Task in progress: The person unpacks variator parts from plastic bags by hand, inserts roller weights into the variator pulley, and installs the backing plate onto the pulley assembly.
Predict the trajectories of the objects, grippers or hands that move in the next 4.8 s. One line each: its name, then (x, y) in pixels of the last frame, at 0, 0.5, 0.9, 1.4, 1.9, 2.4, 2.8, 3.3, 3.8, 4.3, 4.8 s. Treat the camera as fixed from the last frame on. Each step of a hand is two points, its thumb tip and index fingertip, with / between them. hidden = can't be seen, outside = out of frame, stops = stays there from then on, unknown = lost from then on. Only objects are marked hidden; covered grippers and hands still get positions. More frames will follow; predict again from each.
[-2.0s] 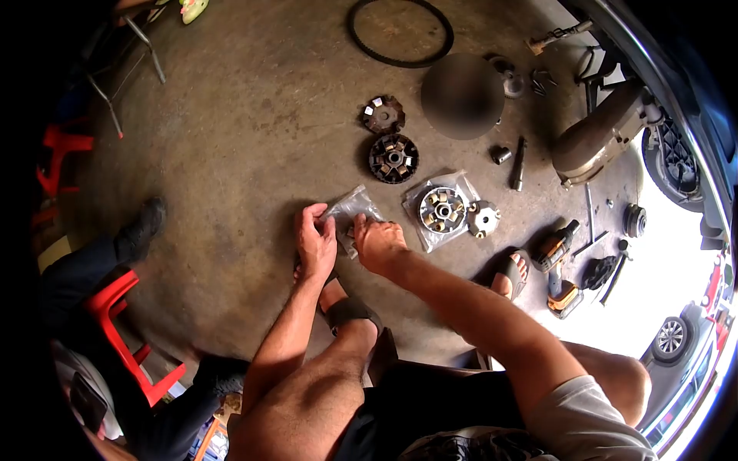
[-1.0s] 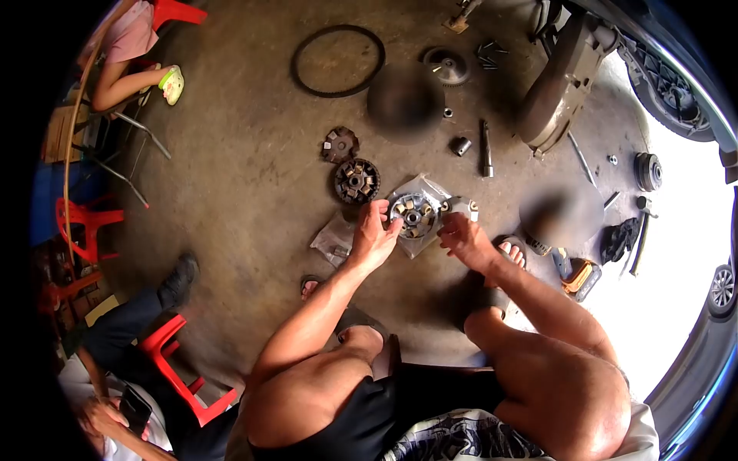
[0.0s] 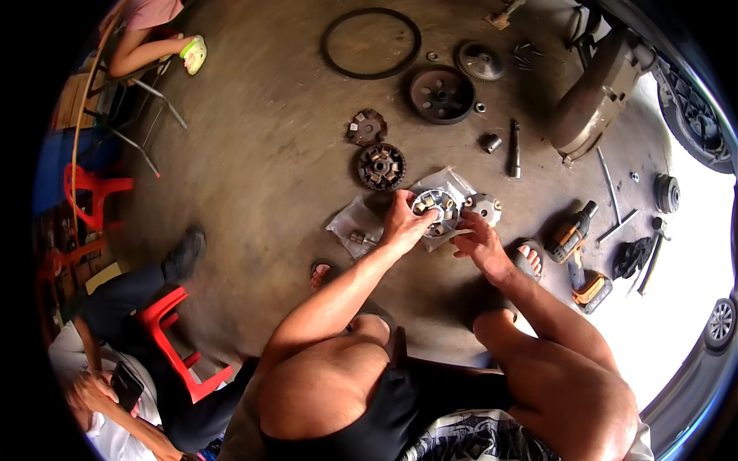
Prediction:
silver variator pulley: (435, 212) (418, 242) (411, 254) (411, 254) stops
cream roller weight: hidden hidden hidden hidden hidden (421, 240) (411, 240) (414, 241) (454, 226) (459, 228) (439, 236)
left hand: (436, 212)/(412, 196) (417, 244)/(399, 222) (409, 258)/(393, 235) (408, 254)/(394, 236) stops
right hand: (455, 240)/(459, 213) (437, 257)/(436, 249) (425, 263)/(421, 248) (426, 259)/(423, 253) (428, 259)/(426, 254) (429, 258)/(428, 252) (431, 241)/(417, 230) (427, 245)/(416, 239) (451, 234)/(459, 221) (455, 237)/(462, 223) (444, 240)/(445, 229)

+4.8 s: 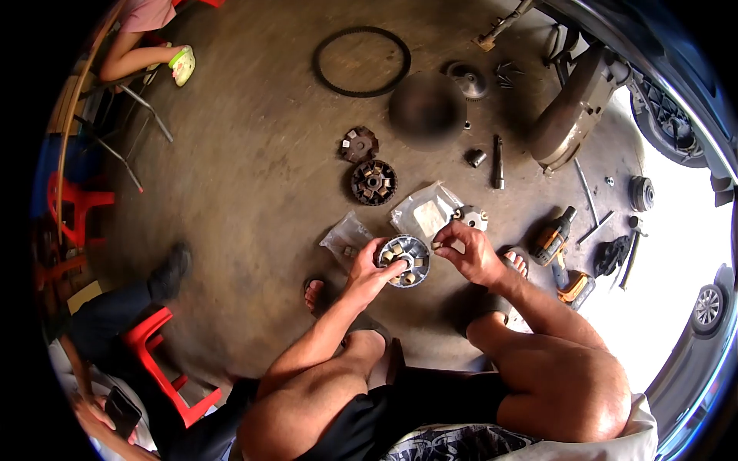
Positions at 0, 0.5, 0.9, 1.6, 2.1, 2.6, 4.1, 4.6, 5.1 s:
silver variator pulley: (404, 260) (405, 263) (404, 262) (396, 252) (393, 248) (394, 250) hidden (365, 246) (357, 248)
cream roller weight: (436, 245) (415, 254) (418, 253) hidden hidden hidden hidden hidden hidden
cream roller weight: hidden hidden hidden hidden (411, 248) (418, 239) hidden hidden (426, 227)
left hand: (405, 262)/(394, 243) (406, 266)/(397, 242) (406, 265)/(396, 242) (395, 252)/(383, 237) stops
right hand: (441, 249)/(441, 239) (426, 262)/(420, 252) (431, 251)/(430, 237) (431, 252)/(431, 243) (420, 253)/(419, 242) (427, 245)/(421, 232) unknown

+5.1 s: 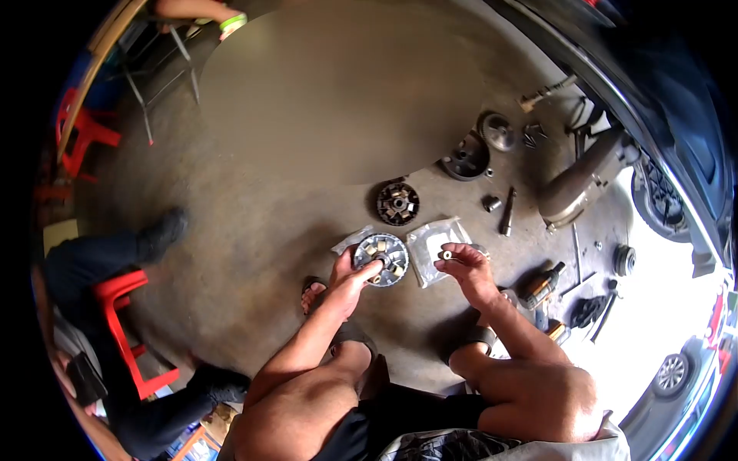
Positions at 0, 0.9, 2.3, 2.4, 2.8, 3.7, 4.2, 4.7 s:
silver variator pulley: (382, 259) (388, 259) (388, 259) (388, 260) (389, 260) (394, 261) stops
cream roller weight: (446, 255) (452, 257) (449, 258) (449, 259) (449, 260) (441, 257) (411, 256) hidden
left hand: (381, 261)/(376, 242) (386, 260)/(382, 244) (386, 262)/(382, 246) (386, 263)/(382, 245) (387, 262)/(383, 246) (393, 263)/(388, 249) (400, 264)/(390, 250) (398, 268)/(390, 249)
right hand: (446, 264)/(446, 250) (452, 264)/(450, 253) (456, 259)/(447, 257) (457, 260)/(448, 259) (458, 260)/(449, 263) (442, 264)/(443, 251) (425, 263)/(421, 253) (420, 265)/(418, 256)

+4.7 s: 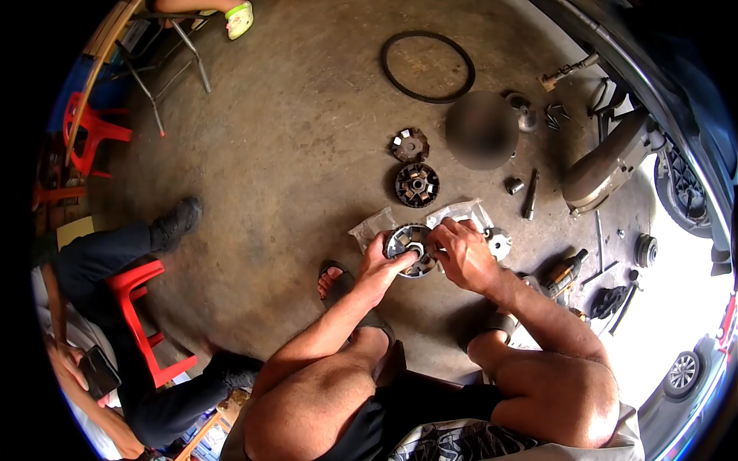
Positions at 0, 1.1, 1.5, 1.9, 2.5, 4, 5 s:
cream roller weight: hidden (430, 248) (457, 239) (459, 238) (459, 238) (428, 251) hidden
right hand: (437, 251)/(435, 241) (440, 256)/(436, 242) (459, 246)/(460, 236) (461, 246)/(464, 235) (470, 237)/(457, 234) (442, 252)/(443, 236) (441, 253)/(433, 248)

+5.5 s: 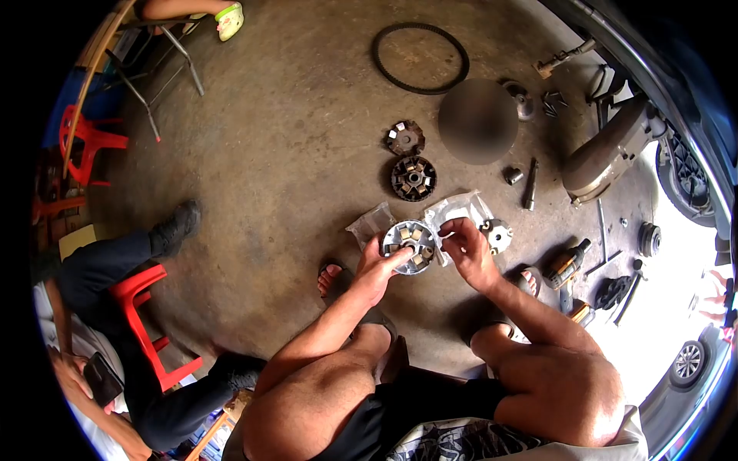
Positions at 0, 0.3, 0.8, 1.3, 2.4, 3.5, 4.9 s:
silver variator pulley: (409, 247) (404, 245) (407, 246) (394, 237) (395, 237) hidden (396, 238)
cream roller weight: (426, 252) (423, 249) (426, 243) (450, 237) (453, 239) stops
left hand: (410, 249)/(405, 234) (406, 248)/(399, 231) (408, 250)/(399, 232) (395, 241)/(386, 221) (396, 244)/(385, 222) unknown
right hand: (445, 242)/(443, 232) (435, 259)/(431, 238) (433, 249)/(433, 239) (456, 239)/(454, 236) (449, 247)/(452, 231) (461, 237)/(459, 237) (451, 248)/(452, 235)

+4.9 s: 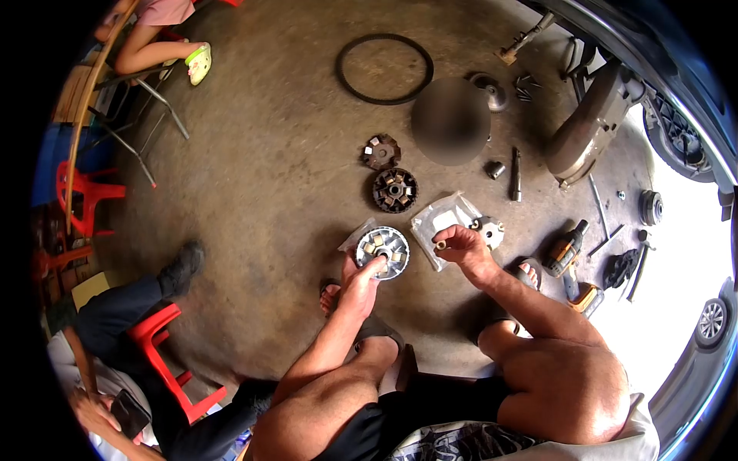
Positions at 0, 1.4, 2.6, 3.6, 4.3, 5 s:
silver variator pulley: (382, 252) (398, 257) (392, 252) stops
cream roller weight: (442, 244) (410, 268) hidden hidden hidden hidden
cream roller weight: hidden hidden (409, 257) (428, 247) (416, 256) hidden
left hand: (383, 259)/(372, 239) (398, 265)/(386, 243) (395, 256)/(382, 241) (391, 257)/(381, 241) (393, 258)/(383, 241) (390, 257)/(388, 237)
right hand: (438, 254)/(437, 241) (408, 269)/(424, 253) (418, 266)/(421, 251) (433, 249)/(435, 252) (422, 264)/(427, 253) (447, 253)/(451, 242)

